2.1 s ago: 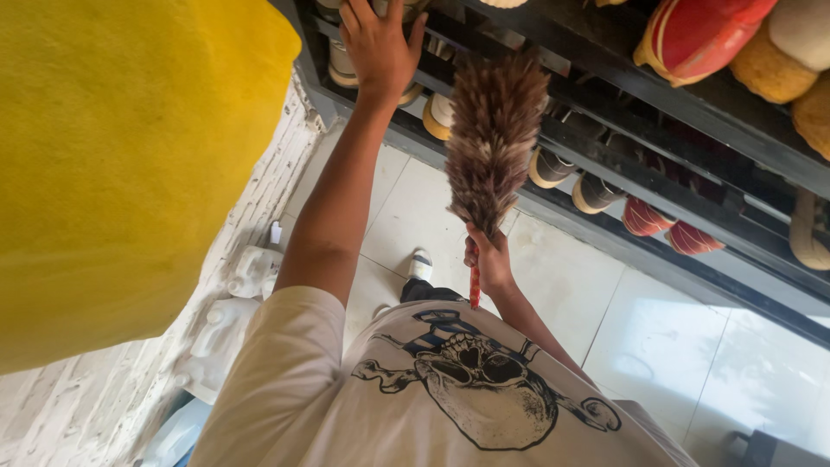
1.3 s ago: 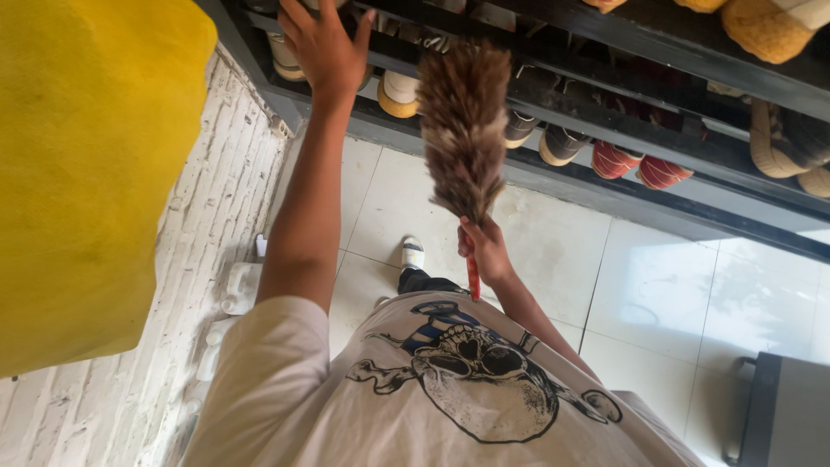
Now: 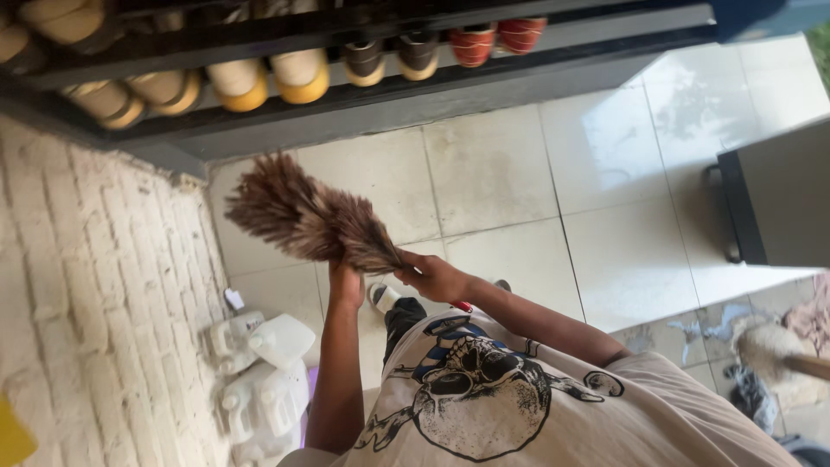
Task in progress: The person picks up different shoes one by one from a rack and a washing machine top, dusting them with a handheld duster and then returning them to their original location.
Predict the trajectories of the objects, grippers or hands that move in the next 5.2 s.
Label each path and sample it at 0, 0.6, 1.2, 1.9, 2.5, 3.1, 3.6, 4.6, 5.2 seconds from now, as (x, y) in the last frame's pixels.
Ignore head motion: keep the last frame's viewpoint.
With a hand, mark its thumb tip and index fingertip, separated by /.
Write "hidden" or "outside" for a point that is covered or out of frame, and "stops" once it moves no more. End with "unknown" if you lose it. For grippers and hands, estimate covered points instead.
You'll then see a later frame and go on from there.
brown feather duster with red handle: (324, 227) (472, 194) (724, 276) outside outside outside outside outside outside
left hand: (350, 236)/(350, 223) (489, 233)/(490, 217) (678, 329)/(675, 294) outside outside outside outside outside outside
right hand: (399, 271)/(391, 264) (500, 281)/(495, 286) (674, 355)/(707, 341) (807, 348)/(796, 351) outside outside outside outside outside

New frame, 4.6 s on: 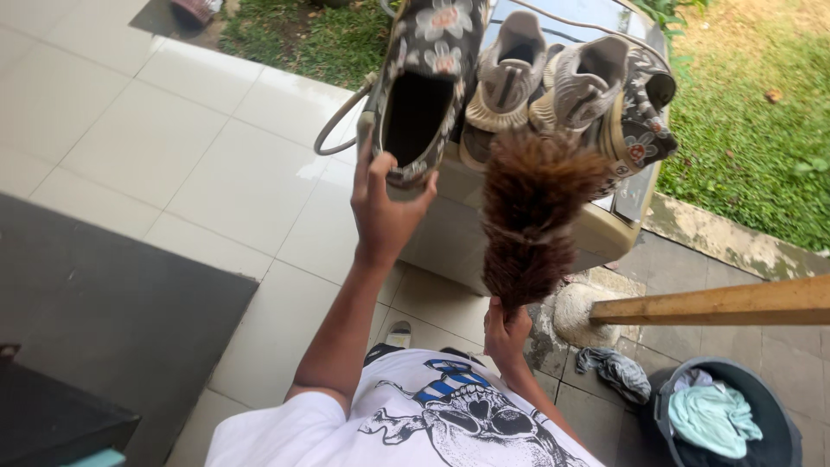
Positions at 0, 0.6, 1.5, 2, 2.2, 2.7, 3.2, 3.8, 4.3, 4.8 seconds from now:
brown feather duster with red handle: (533, 223) (432, 202) (258, 434) outside outside outside outside outside outside outside
black floral slip-on shoe: (423, 80) (350, 309) outside outside outside outside outside outside outside outside
left hand: (433, 174)/(392, 156) (382, 384)/(354, 397) outside outside outside outside outside outside outside outside
right hand: (493, 297)/(494, 296) (400, 324)/(416, 307) outside outside outside outside outside outside outside outside

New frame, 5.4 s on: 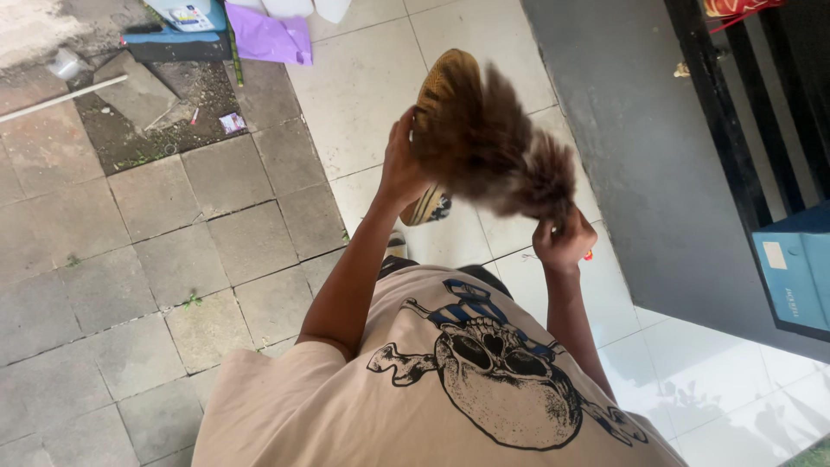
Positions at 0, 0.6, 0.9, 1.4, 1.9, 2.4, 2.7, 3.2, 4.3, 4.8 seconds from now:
brown feather duster with red handle: (499, 149) (589, 130) (586, 99) (617, 85) (605, 66) (607, 72) (644, 60) (590, 66) (618, 63) (561, 20)
black floral slip-on shoe: (432, 136) (418, 165) (418, 171) (472, 139) (486, 70) (502, 34) (515, 20) outside outside outside
left hand: (463, 160)/(416, 100) (453, 187)/(414, 136) (454, 180)/(427, 141) (494, 172)/(441, 112) (428, 53)/(479, 41) outside outside outside outside outside
right hand: (553, 204)/(566, 195) (579, 210)/(573, 212) (575, 184)/(567, 196) (587, 172)/(571, 174) (604, 151)/(595, 170) (597, 159)/(582, 170) (601, 145)/(582, 162) (601, 132)/(608, 151) (633, 153)/(637, 155) (579, 120)/(569, 139)

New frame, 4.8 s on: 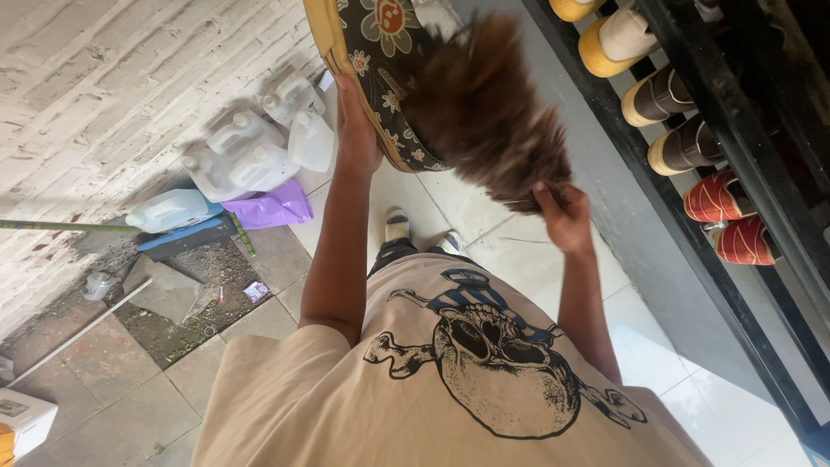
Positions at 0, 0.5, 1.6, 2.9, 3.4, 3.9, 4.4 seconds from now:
brown feather duster with red handle: (493, 117) (491, 168) (560, 123) (542, 74) (542, 84) (479, 101) (551, 77)
black floral slip-on shoe: (383, 71) (416, 77) (402, 88) (467, 90) (458, 101) (452, 177) (450, 123)
left hand: (340, 80)/(366, 56) (408, 92)/(381, 37) (347, 70)/(397, 56) (447, 102)/(434, 63) (460, 114)/(462, 108) (449, 127)/(447, 133) (447, 126)/(449, 130)
right hand: (536, 182)/(535, 198) (535, 199)/(539, 199) (572, 197)/(571, 210) (499, 145)/(506, 118) (487, 158)/(498, 132) (546, 150)/(547, 159) (553, 141)/(554, 154)

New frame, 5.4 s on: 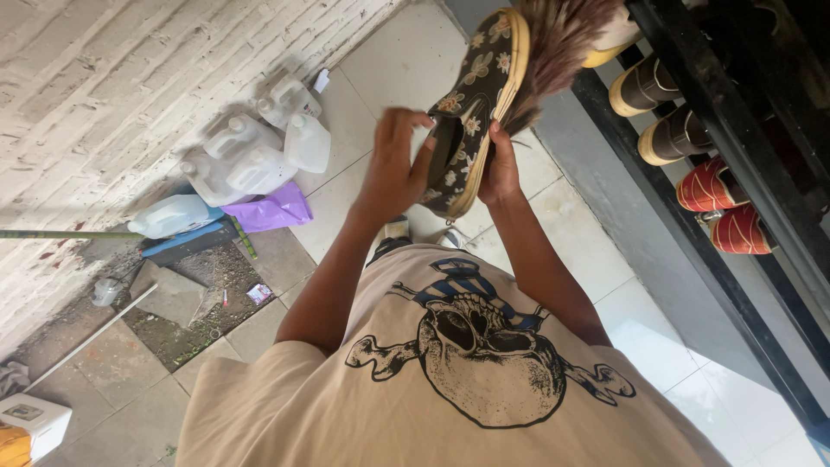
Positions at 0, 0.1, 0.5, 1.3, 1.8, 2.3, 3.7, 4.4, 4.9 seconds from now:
brown feather duster with red handle: (558, 54) (558, 55) (524, 74) (456, 136) (457, 150) (490, 122) (525, 102) (555, 81) (570, 64)
black floral slip-on shoe: (475, 112) (481, 107) (443, 99) (415, 72) (432, 77) (439, 101) (426, 105) (458, 98) (473, 94)
left hand: (430, 141)/(428, 123) (451, 160)/(441, 144) (424, 135)/(414, 130) (353, 98)/(371, 108) (426, 145)/(435, 125) (405, 139)/(431, 135) (417, 156)/(416, 160) (441, 159)/(445, 154) (449, 162)/(417, 134)
right hand: (497, 123)/(466, 114) (491, 117)/(475, 110) (497, 136)/(493, 144) (501, 183)/(508, 172) (497, 208)/(491, 192) (530, 175)/(531, 179) (556, 165)/(557, 182) (490, 133)/(509, 119) (494, 117)/(512, 94)

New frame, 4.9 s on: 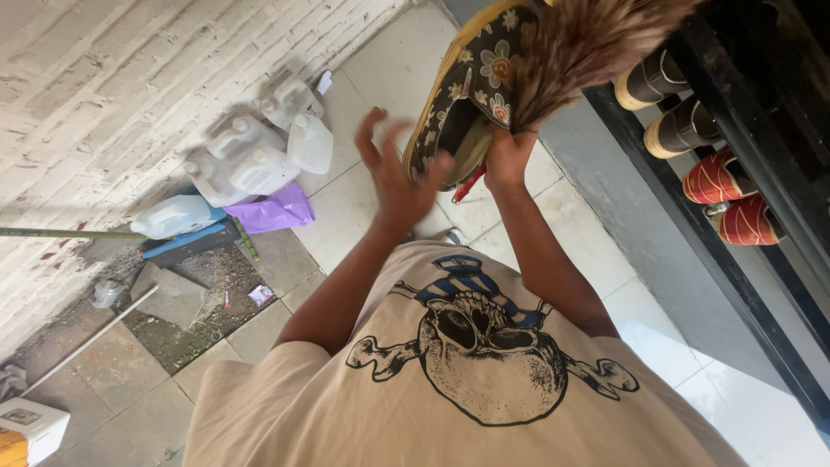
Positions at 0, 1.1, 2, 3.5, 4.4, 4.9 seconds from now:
brown feather duster with red handle: (571, 58) (521, 84) (582, 69) (585, 77) (491, 162) (565, 140)
black floral slip-on shoe: (473, 88) (429, 76) (443, 66) (447, 78) (408, 67) (495, 44)
left hand: (449, 153)/(416, 125) (434, 153)/(398, 81) (423, 154)/(418, 99) (398, 138)/(406, 107) (389, 113)/(425, 99) (430, 117)/(450, 74)
right hand: (494, 112)/(512, 89) (556, 157)/(562, 148) (567, 146)/(562, 155) (568, 149)/(567, 149) (531, 199)/(533, 201) (542, 208)/(535, 217)

